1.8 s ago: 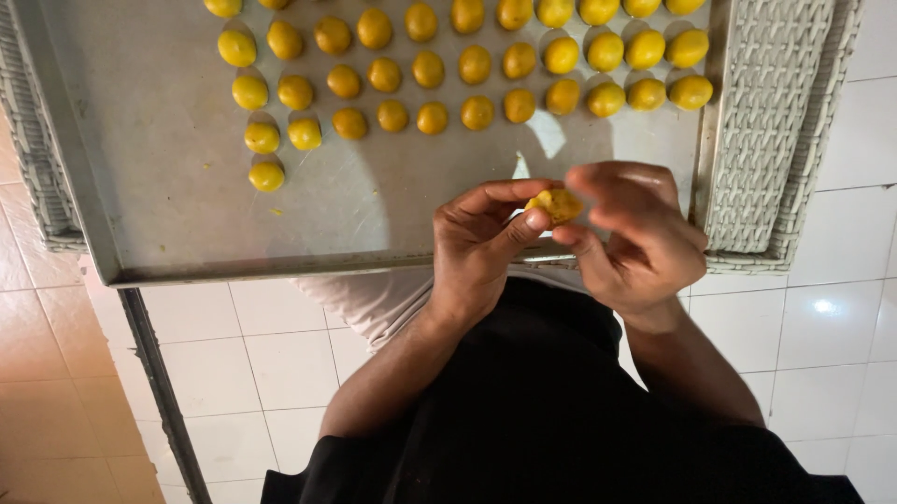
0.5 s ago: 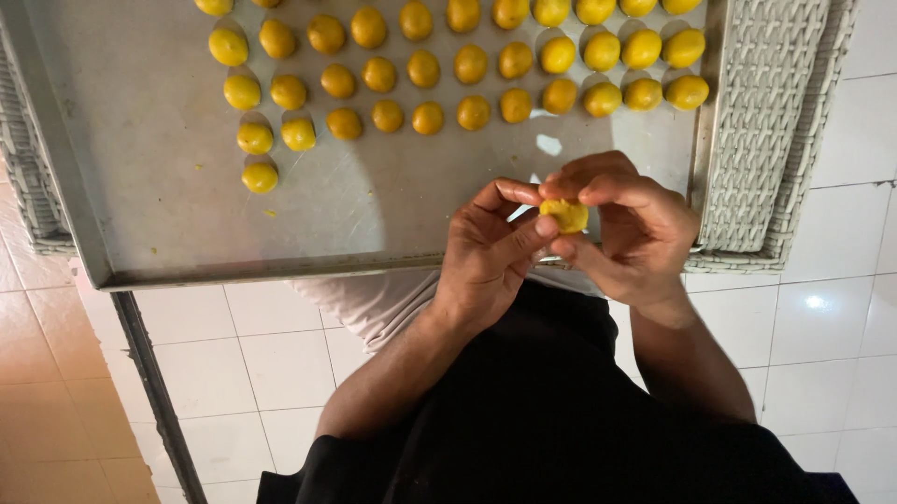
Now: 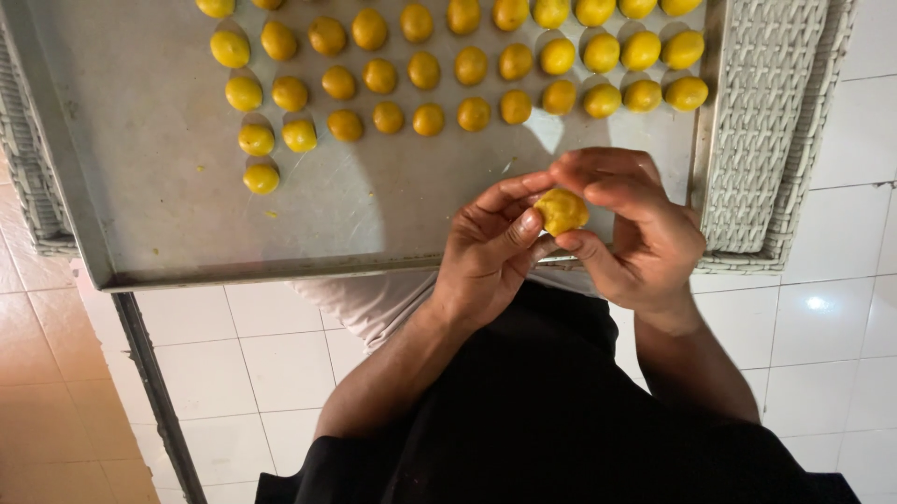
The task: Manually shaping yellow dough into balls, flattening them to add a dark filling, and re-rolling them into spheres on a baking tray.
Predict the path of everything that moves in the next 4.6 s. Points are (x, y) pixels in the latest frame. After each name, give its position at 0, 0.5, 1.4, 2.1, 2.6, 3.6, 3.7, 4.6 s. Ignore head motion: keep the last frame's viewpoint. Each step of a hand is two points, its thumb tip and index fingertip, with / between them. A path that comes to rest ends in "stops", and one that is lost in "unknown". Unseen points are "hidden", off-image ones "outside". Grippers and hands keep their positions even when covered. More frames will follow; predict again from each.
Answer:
yellow dough ball: (561, 211) (563, 204) (563, 221) (554, 203) (563, 213) (558, 216) (559, 216) (559, 233)
left hand: (536, 213)/(548, 177) (555, 231)/(544, 190) (540, 210)/(563, 191) (541, 216)/(550, 176) (549, 226)/(556, 185) (546, 227)/(546, 188) (546, 229)/(545, 189) (547, 241)/(549, 203)
right hand: (544, 241)/(582, 193) (561, 230)/(615, 184) (546, 237)/(584, 192) (559, 234)/(614, 214) (541, 246)/(604, 207) (546, 249)/(613, 184) (549, 244)/(619, 184) (541, 264)/(604, 210)

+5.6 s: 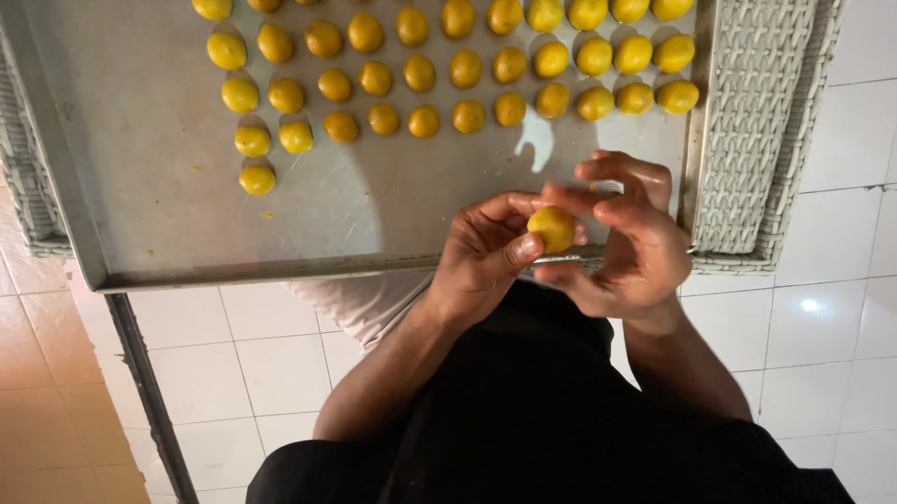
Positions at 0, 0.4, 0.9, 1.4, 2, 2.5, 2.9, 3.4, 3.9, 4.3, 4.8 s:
yellow dough ball: (551, 230) (546, 237) (548, 231) (552, 234) (545, 236) (548, 241) (549, 248) (505, 254) hidden hidden hidden
left hand: (542, 243)/(558, 207) (537, 246)/(560, 208) (527, 234)/(541, 202) (532, 239)/(543, 208) (525, 235)/(541, 209) (530, 229)/(557, 211) (534, 238)/(559, 203) (480, 177)/(562, 159) (413, 182)/(525, 133) (360, 189)/(481, 129) (378, 191)/(478, 172)
right hand: (535, 261)/(593, 211) (527, 273)/(586, 220) (534, 264)/(585, 224) (528, 263)/(578, 227) (526, 272)/(576, 220) (528, 281)/(578, 222) (517, 282)/(574, 220) (493, 329)/(500, 232) (451, 396)/(400, 274) (435, 410)/(380, 304) (438, 369)/(382, 251)

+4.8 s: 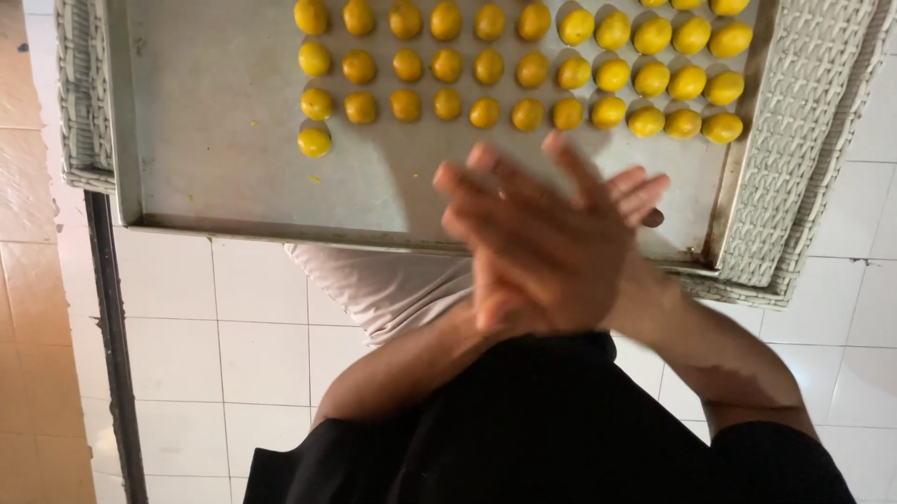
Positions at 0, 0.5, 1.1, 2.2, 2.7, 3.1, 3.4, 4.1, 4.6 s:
left hand: (427, 169)/(533, 164) (480, 236)/(523, 158) (354, 159)/(475, 70) (353, 160)/(491, 62) (470, 323)/(458, 215) (394, 162)/(508, 103) (427, 310)/(425, 232) (378, 179)/(541, 133) (381, 169)/(547, 143)
right hand: (486, 338)/(448, 214) (492, 302)/(461, 195) (460, 326)/(440, 253) (465, 348)/(434, 233) (459, 350)/(428, 217) (465, 338)/(434, 203) (454, 367)/(407, 245) (457, 346)/(415, 217) (459, 355)/(423, 231)

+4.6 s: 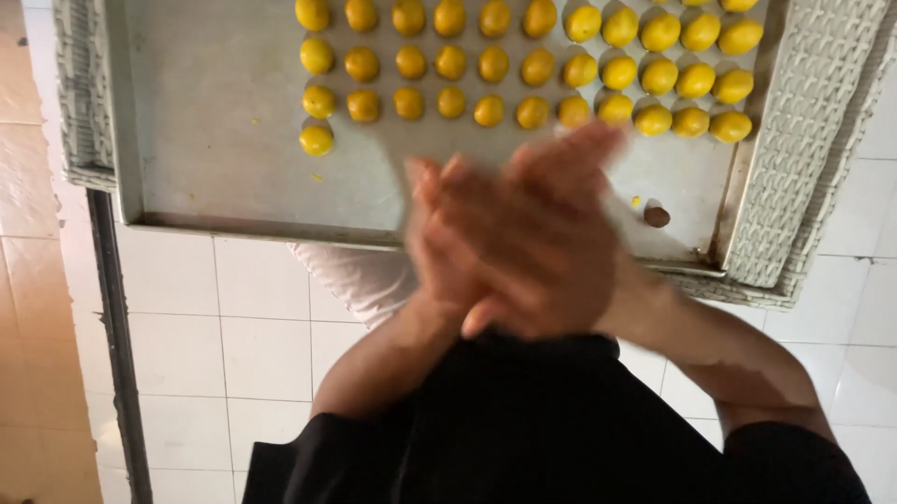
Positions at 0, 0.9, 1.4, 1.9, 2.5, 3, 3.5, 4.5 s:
yellow dough ball: hidden (478, 203) (473, 203) (469, 203) (424, 189) (309, 154) stops
left hand: (388, 163)/(556, 140) (397, 133)/(531, 96) (368, 140)/(483, 60) (435, 145)/(507, 136) (321, 186)/(345, 145) (274, 182)/(255, 141) (322, 178)/(282, 137) (354, 141)/outside
right hand: (464, 352)/(430, 226) (557, 249)/(552, 137) (440, 329)/(407, 216) (557, 281)/(540, 135) (489, 152)/(432, 153) (438, 202)/(429, 133) (387, 186)/(351, 116) outside

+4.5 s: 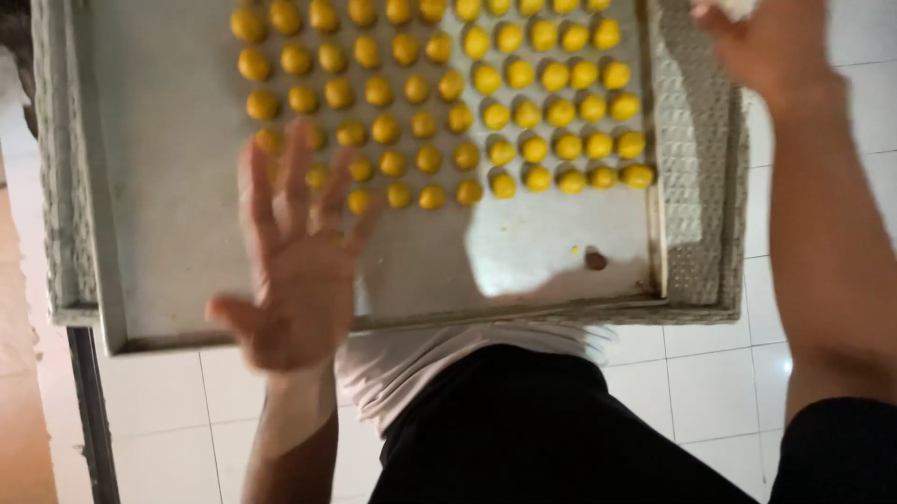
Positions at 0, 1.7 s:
left hand: (214, 294)/(264, 143) (739, 58)/(795, 24)
right hand: (701, 14)/outside (828, 91)/(732, 83)

